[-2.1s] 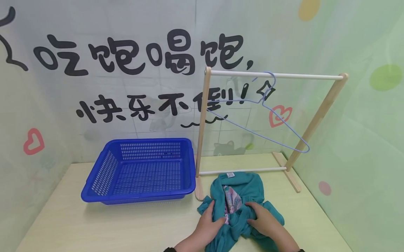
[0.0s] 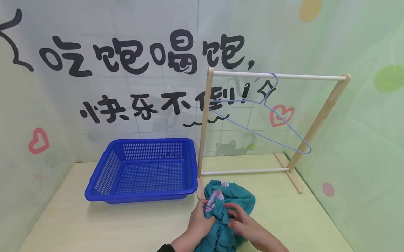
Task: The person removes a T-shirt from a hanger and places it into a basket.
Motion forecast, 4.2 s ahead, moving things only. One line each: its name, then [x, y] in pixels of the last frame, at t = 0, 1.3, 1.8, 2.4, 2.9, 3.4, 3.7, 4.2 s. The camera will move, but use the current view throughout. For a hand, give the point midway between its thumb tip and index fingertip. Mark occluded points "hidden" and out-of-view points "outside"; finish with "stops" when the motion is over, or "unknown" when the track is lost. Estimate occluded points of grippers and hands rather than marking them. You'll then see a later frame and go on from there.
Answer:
teal T-shirt with pink print: [222, 213] [214, 201] [201, 190] [175, 165] [160, 155] [152, 156] [152, 159] [157, 169]
left hand: [209, 206] [206, 187] [191, 175] [161, 152] [144, 141] [141, 144] [143, 148] [149, 159]
right hand: [222, 208] [237, 194] [237, 192] [240, 192] unknown

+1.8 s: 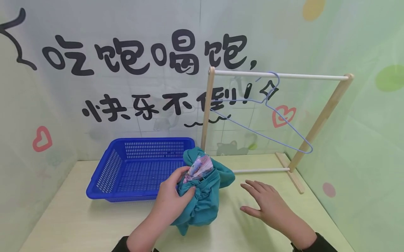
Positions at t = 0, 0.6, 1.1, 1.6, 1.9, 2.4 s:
teal T-shirt with pink print: [202, 190] [175, 166] [161, 155] [153, 155] [153, 159] [159, 169]
left hand: [192, 175] [162, 152] [145, 141] [142, 144] [144, 147] [150, 158]

